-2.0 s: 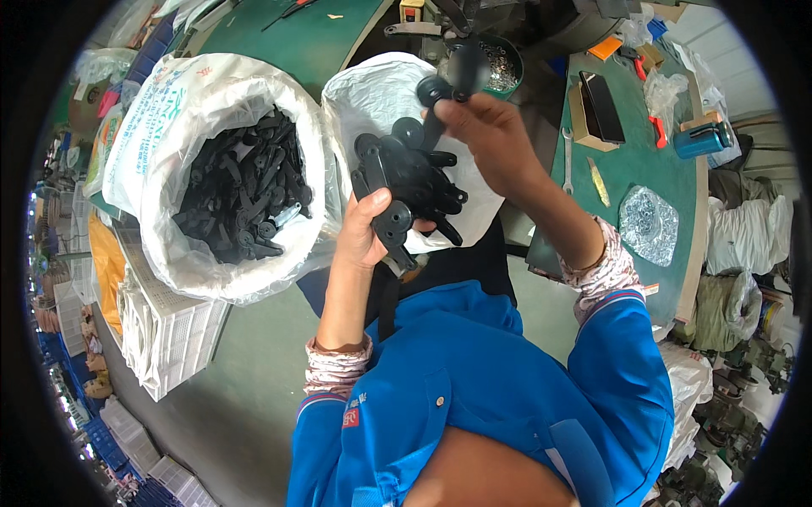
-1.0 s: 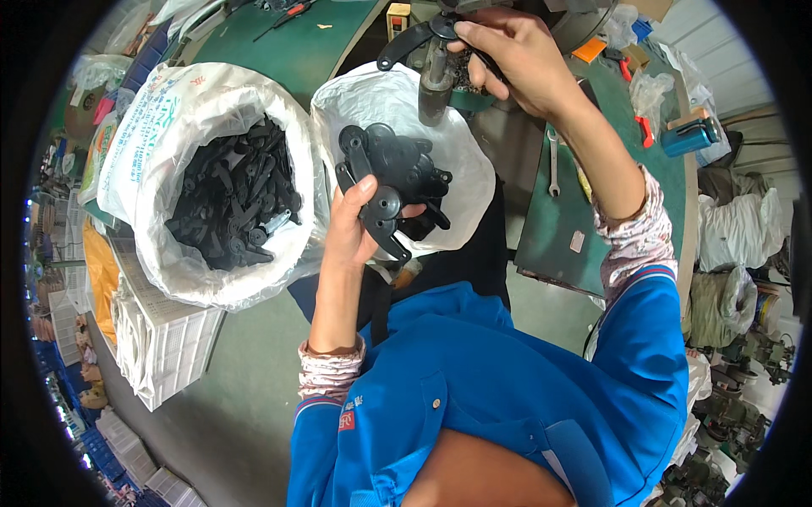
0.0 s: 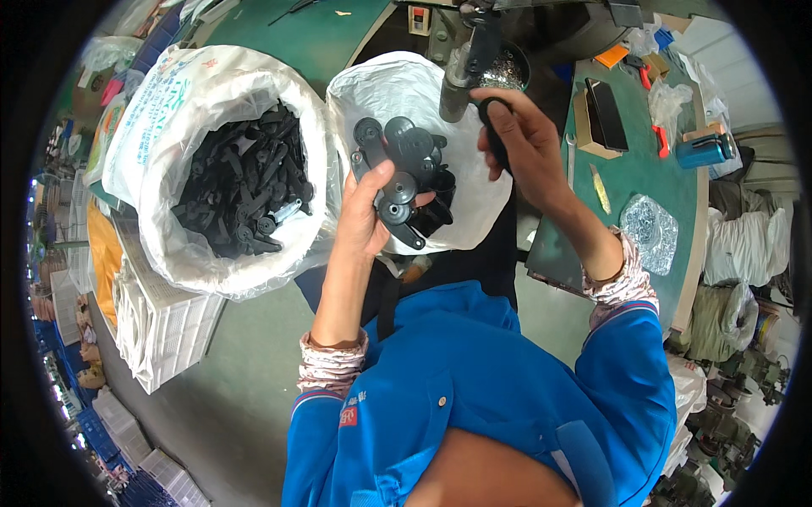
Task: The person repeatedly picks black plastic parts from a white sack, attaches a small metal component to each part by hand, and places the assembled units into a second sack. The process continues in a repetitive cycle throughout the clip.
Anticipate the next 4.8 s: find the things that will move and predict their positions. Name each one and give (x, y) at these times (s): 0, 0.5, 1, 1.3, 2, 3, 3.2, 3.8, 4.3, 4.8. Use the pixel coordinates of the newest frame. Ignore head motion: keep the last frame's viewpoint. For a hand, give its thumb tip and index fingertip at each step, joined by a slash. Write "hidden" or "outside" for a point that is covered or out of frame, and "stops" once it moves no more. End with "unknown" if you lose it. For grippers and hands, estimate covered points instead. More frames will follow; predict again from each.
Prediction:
bunch of black plastic parts: (397, 175) (412, 172) (418, 178) (419, 183) (430, 219) (402, 197) (415, 192) (403, 188) (409, 181) (355, 174)
black plastic hinge arm pair: (492, 124) (445, 138) (474, 26) (461, 37) (461, 37) hidden hidden hidden hidden hidden
black plastic hinge arm pair: hidden hidden hidden hidden (458, 153) (471, 29) (469, 41) (461, 37) hidden hidden
black plastic hinge arm pair: hidden hidden hidden hidden hidden hidden hidden (483, 135) (458, 146) (499, 53)
left hand: (387, 166)/(394, 142) (413, 167)/(406, 143) (411, 166)/(413, 145) (418, 174)/(415, 147) (448, 214)/(454, 183) (403, 187)/(412, 169) (411, 180)/(419, 166) (382, 158)/(405, 161) (391, 152)/(430, 158) (323, 157)/(352, 145)
right hand: (496, 109)/(473, 99) (459, 137)/(449, 125) (487, 31)/(475, 33) (465, 131)/(456, 107) (458, 145)/(439, 140) outside/(480, 14) (484, 29)/(471, 36) (492, 133)/(474, 127) (470, 153)/(451, 146) (515, 57)/(497, 32)

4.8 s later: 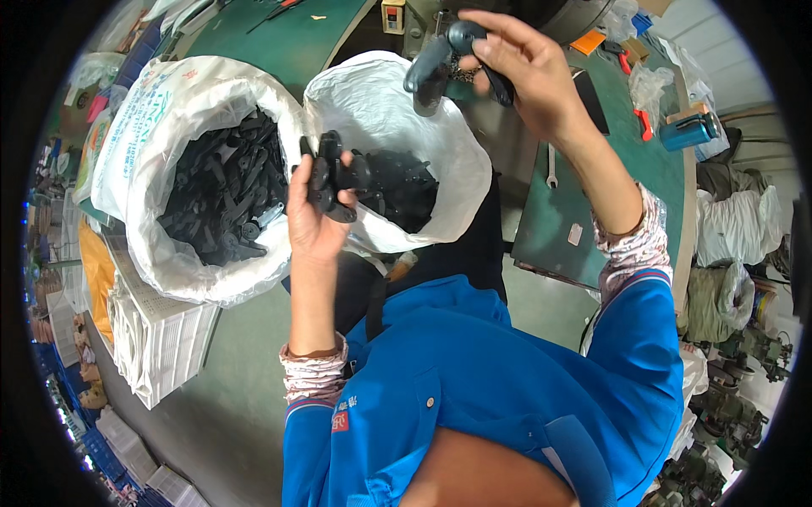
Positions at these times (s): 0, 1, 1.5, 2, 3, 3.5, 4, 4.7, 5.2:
bunch of black plastic parts: (332, 175) (272, 199) (233, 165) (232, 181) (234, 146) (355, 163) (364, 153) (387, 153) (409, 192)
black plastic hinge arm pair: hidden hidden hidden hidden (381, 139) (421, 151) (443, 20) (420, 60) (420, 60)
black plastic hinge arm pair: hidden hidden hidden hidden hidden hidden hidden (440, 118) (449, 145)
left hand: (300, 160)/(328, 146) (261, 170)/(272, 170) (218, 147)/(220, 148) (209, 167)/(211, 164) (212, 136)/(226, 135) (330, 142)/(372, 140) (346, 140)/(367, 133) (386, 140)/(390, 138) (407, 148)/(417, 157)
right hand: (480, 46)/(462, 23) (481, 1)/(466, 19) (377, 178)/(389, 186) (420, 254)/(419, 248) (398, 145)/(392, 138) (449, 153)/(426, 130) (459, 25)/(440, 18) (444, 129)/(449, 120) (455, 144)/(431, 121)

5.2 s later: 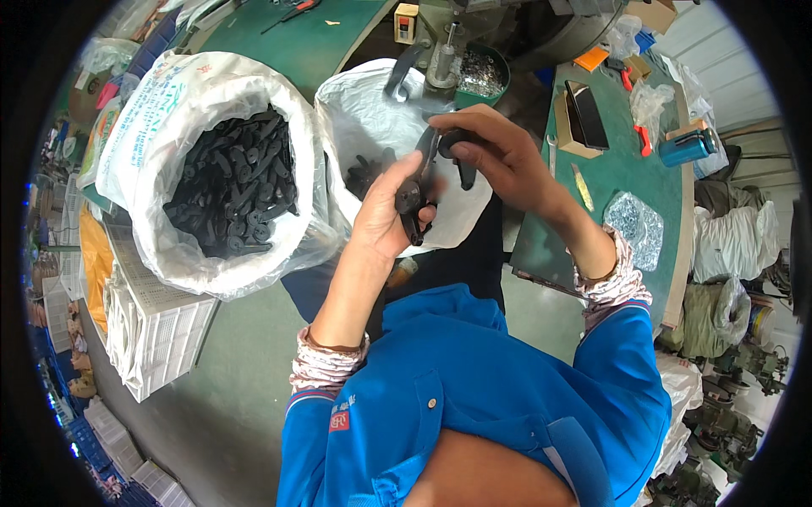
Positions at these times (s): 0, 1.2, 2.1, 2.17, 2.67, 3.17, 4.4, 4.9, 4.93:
bunch of black plastic parts: (414, 196) (389, 179) (424, 208) (419, 207) (408, 207) hidden hidden hidden hidden
black plastic hinge arm pair: (457, 148) (442, 45) (440, 33) (440, 33) hidden hidden hidden hidden hidden
black plastic hinge arm pair: hidden hidden (426, 149) (442, 111) (443, 50) (449, 50) hidden hidden hidden
black plastic hinge arm pair: hidden hidden hidden hidden hidden (479, 166) (510, 155) (504, 197) (504, 197)
left hand: (414, 153)/(422, 162) (387, 158)/(396, 143) (391, 152)/(449, 165) (385, 154)/(444, 161) (394, 164)/(416, 153) (386, 166)/(366, 135) (294, 172)/(245, 156) (299, 176)/(259, 146) (299, 175)/(259, 146)
right hand: (460, 150)/(439, 127) (454, 43)/(447, 50) (449, 156)/(424, 124) (462, 121)/(444, 88) (464, 45)/(455, 39) (469, 187)/(471, 174) (496, 152)/(503, 149) (486, 192)/(487, 186) (485, 193)/(486, 186)

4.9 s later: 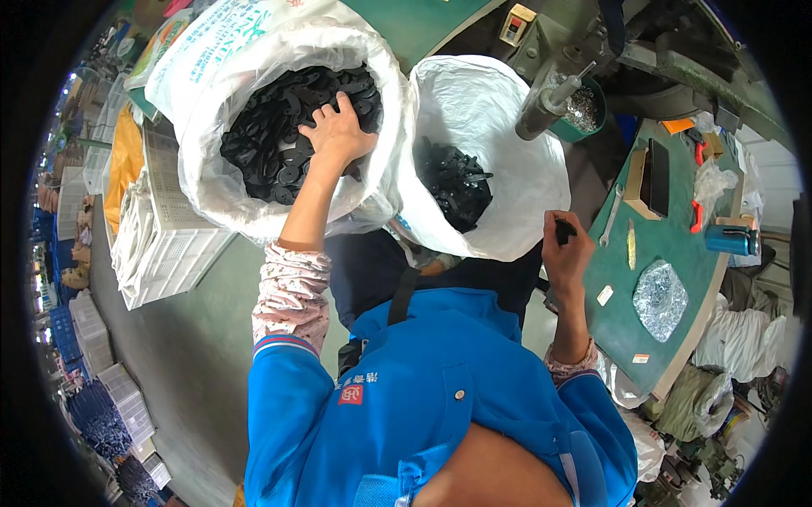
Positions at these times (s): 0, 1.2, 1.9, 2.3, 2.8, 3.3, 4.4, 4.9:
bunch of black plastic parts: hidden hidden (286, 132) (324, 137) (368, 130) (456, 118) (447, 110) (445, 115)
black plastic hinge arm pair: (563, 231) (536, 246) (498, 217) (400, 172) (471, 186) (580, 63) (570, 82) (570, 82)
black plastic hinge arm pair: hidden hidden hidden hidden hidden hidden (517, 205) (572, 155)
left hand: (369, 137)/(335, 95) (348, 131)/(341, 96) (269, 111)/(265, 108) (298, 110)/(302, 107) (363, 107)/(370, 103) (456, 92)/(461, 88) (461, 100)/(464, 91) (464, 118)/(458, 98)
right hand: (547, 220)/(551, 214) (520, 234)/(524, 227) (495, 212)/(475, 196) (405, 180)/(396, 169) (488, 202)/(484, 174) (604, 46)/(589, 61) (532, 196)/(509, 180) (583, 163)/(580, 142)

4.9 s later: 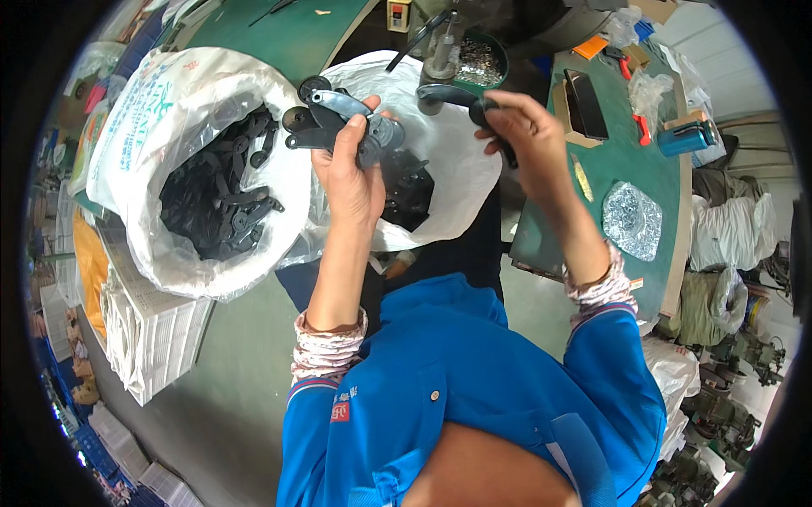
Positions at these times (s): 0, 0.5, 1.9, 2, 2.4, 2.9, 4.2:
bunch of black plastic parts: (340, 122) (343, 121) (383, 138) (391, 138) (387, 139) (385, 135) (402, 146)
black plastic hinge arm pair: (480, 112) (450, 19) hidden hidden hidden hidden hidden
black plastic hinge arm pair: hidden hidden (463, 107) (478, 58) (443, 41) (444, 41) hidden
black plastic hinge arm pair: hidden hidden hidden hidden hidden (464, 114) (441, 41)
left hand: (357, 118)/(349, 101) (358, 119)/(351, 100) (397, 146)/(402, 137) (410, 149)/(413, 136) (396, 144)/(401, 128) (405, 152)/(405, 136) (390, 138)/(418, 124)
right hand: (492, 115)/(484, 97) outside/(459, 14) (479, 112)/(466, 70) (494, 56)/(481, 26) (457, 24)/(442, 22) (464, 109)/(442, 96) (462, 160)/(440, 137)

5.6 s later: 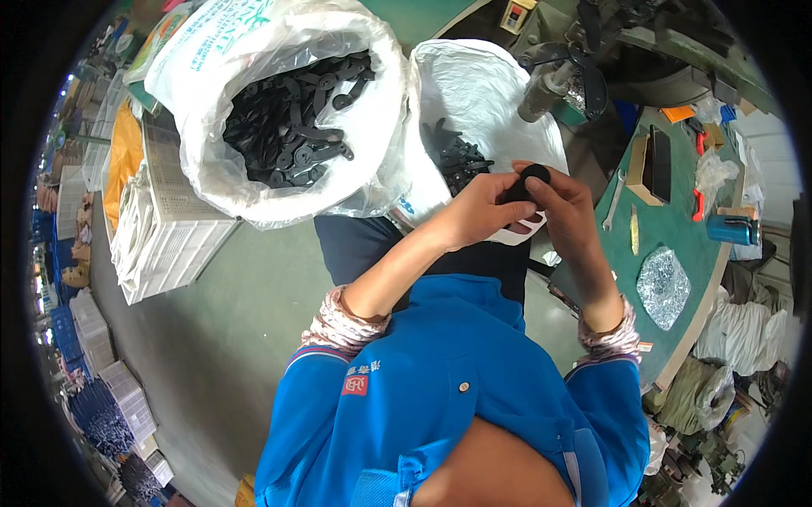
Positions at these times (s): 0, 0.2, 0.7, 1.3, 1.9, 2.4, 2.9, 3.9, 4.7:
bunch of black plastic parts: hidden hidden hidden (304, 122) (304, 141) (465, 199) (484, 148) (498, 205) (471, 110)
black plastic hinge arm pair: (530, 181) (564, 181) (538, 205) (528, 211) (514, 202) (540, 141) (592, 58) (569, 46) hidden
black plastic hinge arm pair: hidden hidden hidden hidden hidden hidden hidden (535, 138) (567, 60)
left hand: (531, 206)/(541, 192) (432, 156)/(420, 120) (332, 154)/(317, 95) (302, 132)/(294, 113) (316, 136)/(313, 128) (449, 211)/(465, 179) (489, 158)/(482, 150) (521, 189)/(525, 195) (467, 103)/(475, 105)
right hand: (533, 182)/(519, 171) (575, 174)/(559, 166) (549, 195)/(536, 189) (539, 203)/(525, 198) (524, 189)/(496, 179) (553, 130)/(528, 113) (614, 41)/(598, 39) (549, 146)/(535, 110) (584, 85)/(561, 88)

